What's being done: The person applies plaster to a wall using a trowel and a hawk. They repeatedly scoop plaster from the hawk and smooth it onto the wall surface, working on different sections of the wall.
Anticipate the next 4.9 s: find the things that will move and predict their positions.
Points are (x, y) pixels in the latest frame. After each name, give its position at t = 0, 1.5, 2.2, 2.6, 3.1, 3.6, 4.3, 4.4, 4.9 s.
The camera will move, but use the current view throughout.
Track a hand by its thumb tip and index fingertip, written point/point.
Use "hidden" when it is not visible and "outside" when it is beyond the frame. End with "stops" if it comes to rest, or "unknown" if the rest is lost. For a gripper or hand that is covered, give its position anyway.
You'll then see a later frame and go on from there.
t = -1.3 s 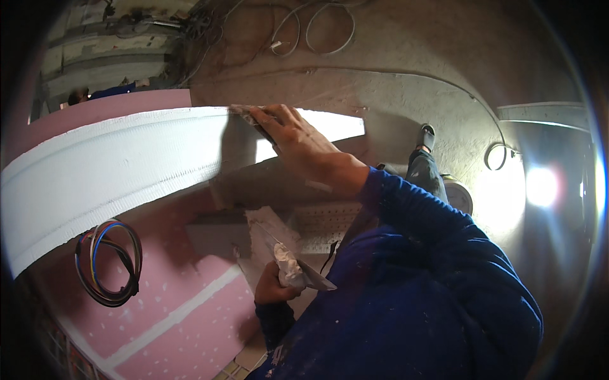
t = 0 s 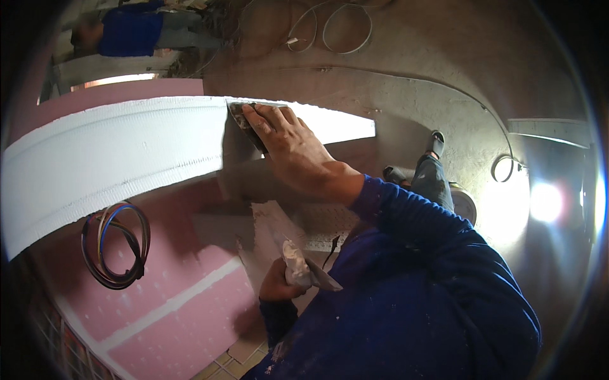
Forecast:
dark rectangular plastering trowel: (249, 123) (252, 137) (207, 76) (309, 219) (393, 109) (410, 30) (312, 55) (294, 56) (245, 75)
wide putty knife loaded with plaster: (299, 266) (307, 257) (308, 226) (330, 205) (355, 154) (429, 165) (347, 191) (347, 182) (368, 191)
left hand: (305, 289)/(304, 263) (312, 283)/(312, 263) (323, 256)/(320, 231) (336, 240)/(337, 206) (369, 184)/(358, 153) (456, 172)/(432, 164) (362, 183)/(353, 184) (363, 177)/(354, 179) (383, 180)/(374, 185)
right hand: (265, 145)/(250, 109) (296, 152)/(279, 124) (199, 68)/(204, 67) (358, 238)/(309, 229) (432, 136)/(388, 129) (412, 18)/(401, 24) (308, 44)/(301, 49) (293, 46)/(284, 49) (250, 71)/(236, 76)

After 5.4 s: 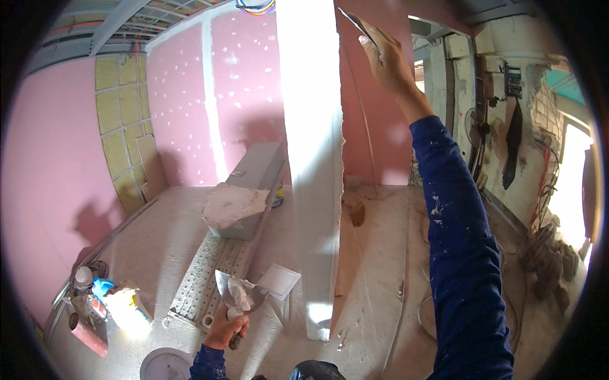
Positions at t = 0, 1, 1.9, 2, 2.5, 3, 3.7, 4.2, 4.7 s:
dark rectangular plastering trowel: (362, 31) (370, 154) (364, 207) (366, 217) (362, 240) (364, 271) (348, 339) (378, 326) (349, 325)
wide putty knife loaded with plaster: (238, 295) (249, 306) (256, 320) (261, 319) (276, 320) (293, 312) (310, 323) (310, 310) (320, 322)
left hand: (245, 318)/(244, 308) (250, 328)/(248, 322) (254, 341)/(247, 333) (258, 341)/(253, 331) (271, 342)/(265, 330) (286, 334)/(283, 324) (300, 345)/(298, 334) (301, 332)/(297, 321) (308, 350)/(303, 334)
right hand: (363, 40)/(357, 22) (377, 163)/(362, 145) (373, 213)/(355, 203) (374, 225)/(358, 213) (373, 247)/(354, 237) (373, 280)/(359, 268) (352, 352)/(342, 331) (391, 320)/(387, 313) (356, 322)/(351, 317)

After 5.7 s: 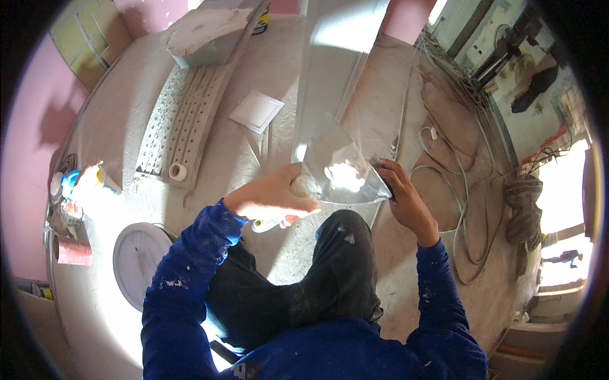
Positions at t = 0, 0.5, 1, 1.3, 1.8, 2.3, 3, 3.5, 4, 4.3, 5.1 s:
dark rectangular plastering trowel: (383, 178) (370, 164) (386, 157) (325, 178) (288, 156) (295, 139) (285, 152) (289, 128) (286, 135) (293, 149) (327, 158)
wide putty knife loaded with plaster: (337, 171) (308, 178) (248, 120) (170, 93) (157, 102) (141, 111) (151, 108) (150, 107) (155, 105) (158, 112) (225, 140)
left hand: (319, 209)/(315, 194) (304, 213)/(293, 202) (252, 160)/(235, 166) (186, 121)/(185, 135) (162, 121)/(164, 130) (147, 129)/(152, 135) (156, 124)/(159, 133) (157, 127)/(159, 135) (160, 127)/(164, 138) (165, 129)/(168, 138) (226, 175)/(219, 164)
right hand: (390, 189)/(375, 169) (381, 185)/(352, 180) (400, 166)/(380, 150) (345, 181)/(336, 167) (292, 157)/(295, 151) (294, 132)/(303, 139) (287, 149)/(295, 149) (278, 121)/(295, 129) (287, 137)/(306, 138) (297, 144)/(305, 140) (330, 169)/(337, 138)

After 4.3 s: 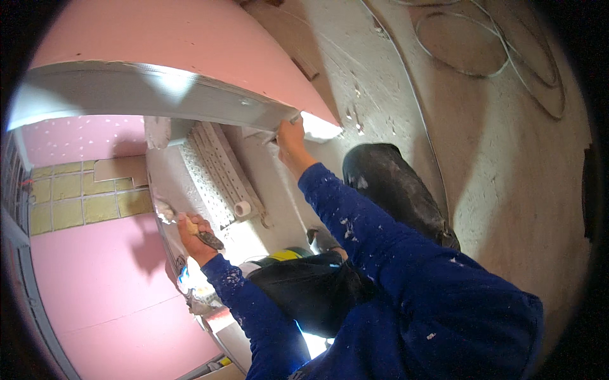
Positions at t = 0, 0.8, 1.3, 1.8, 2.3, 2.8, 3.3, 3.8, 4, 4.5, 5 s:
dark rectangular plastering trowel: (285, 125) (268, 135) (265, 160) (268, 149) (284, 150) (267, 133) (298, 140) (262, 124) (254, 119) (193, 110) (266, 124)
wide putty knife loaded with plaster: (166, 213) (210, 188) (251, 195) (240, 188) (251, 180) (250, 177) (176, 207) (182, 198) (183, 198) (179, 203) (182, 198)
left hand: (179, 216)/(186, 217) (229, 209)/(224, 203) (262, 222)/(253, 215) (249, 214)/(247, 206) (259, 216)/(257, 199) (259, 204)/(254, 196) (191, 218)/(196, 218) (197, 210)/(199, 212) (197, 211)/(199, 213) (193, 215)/(197, 214) (197, 210)/(200, 210)
right hand: (283, 120)/(288, 109) (278, 140)/(260, 111) (300, 176)/(270, 197) (307, 152)/(266, 172) (318, 151)/(274, 157) (293, 156)/(261, 161) (308, 140)/(291, 121) (256, 126)/(270, 108) (242, 119)/(271, 107) (174, 115)/(214, 98) (263, 120)/(273, 107)

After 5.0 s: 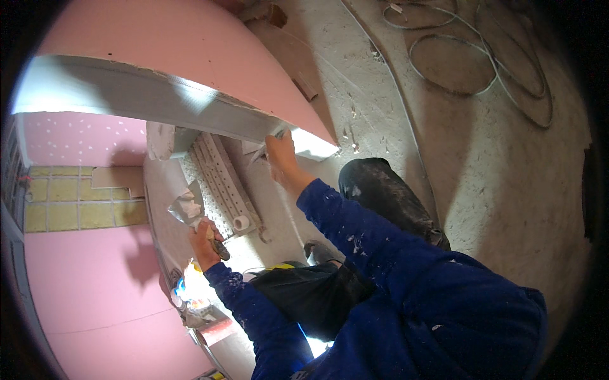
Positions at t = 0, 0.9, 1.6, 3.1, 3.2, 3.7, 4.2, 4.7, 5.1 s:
dark rectangular plastering trowel: (270, 141) (206, 111) (237, 127) (224, 132) (240, 149) (228, 119) (267, 144) (199, 126) (249, 196)
wide putty knife loaded with plaster: (188, 206) (189, 206) (189, 206) (194, 205) (193, 204) (193, 205) (193, 207) (193, 206) (241, 193)
left hand: (202, 219)/(205, 219) (205, 219)/(206, 220) (204, 220)/(206, 219) (209, 218)/(210, 217) (210, 218)/(210, 217) (209, 219)/(209, 218) (210, 219)/(211, 218) (212, 221)/(211, 218) (251, 223)/(246, 214)
right hand: (268, 137)/(277, 125) (197, 121)/(209, 104) (229, 121)/(240, 114) (222, 126)/(230, 118) (243, 138)/(244, 130) (215, 120)/(229, 107) (265, 134)/(266, 128) (194, 121)/(200, 110) (278, 203)/(237, 208)

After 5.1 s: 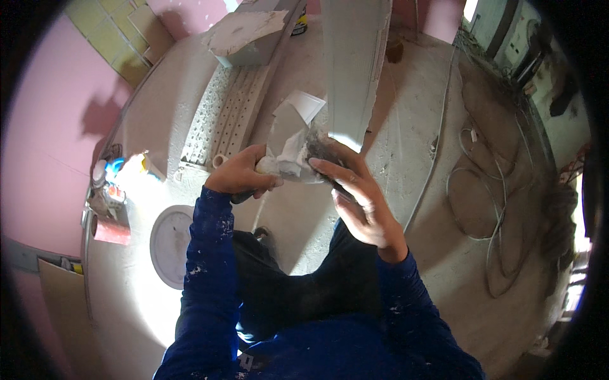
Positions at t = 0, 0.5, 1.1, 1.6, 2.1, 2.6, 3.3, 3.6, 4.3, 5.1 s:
dark rectangular plastering trowel: (328, 166) (415, 161) (383, 142) (410, 92) (428, 57) (382, 151) (422, 140) (436, 85) (401, 53) (411, 56)
wide putty knife loaded with plaster: (292, 150) (257, 120) (252, 117) (265, 122) (289, 128) (314, 160) (235, 100) (214, 34) (212, 32) (208, 31)
left hand: (278, 182)/(274, 168) (253, 155)/(244, 147) (251, 147)/(240, 145) (261, 153)/(251, 147) (284, 159)/(274, 151) (295, 187)/(293, 175) (232, 120)/(230, 124) (224, 56)/(224, 63) (219, 43)/(222, 46) (209, 47)/(215, 47)
right hand: (337, 192)/(316, 167) (419, 165)/(415, 152) (383, 136)/(380, 136) (414, 74)/(408, 78) (434, 61)/(434, 49) (396, 162)/(371, 165) (440, 134)/(431, 122) (445, 104)/(435, 77) (411, 67)/(377, 42) (413, 74)/(387, 53)

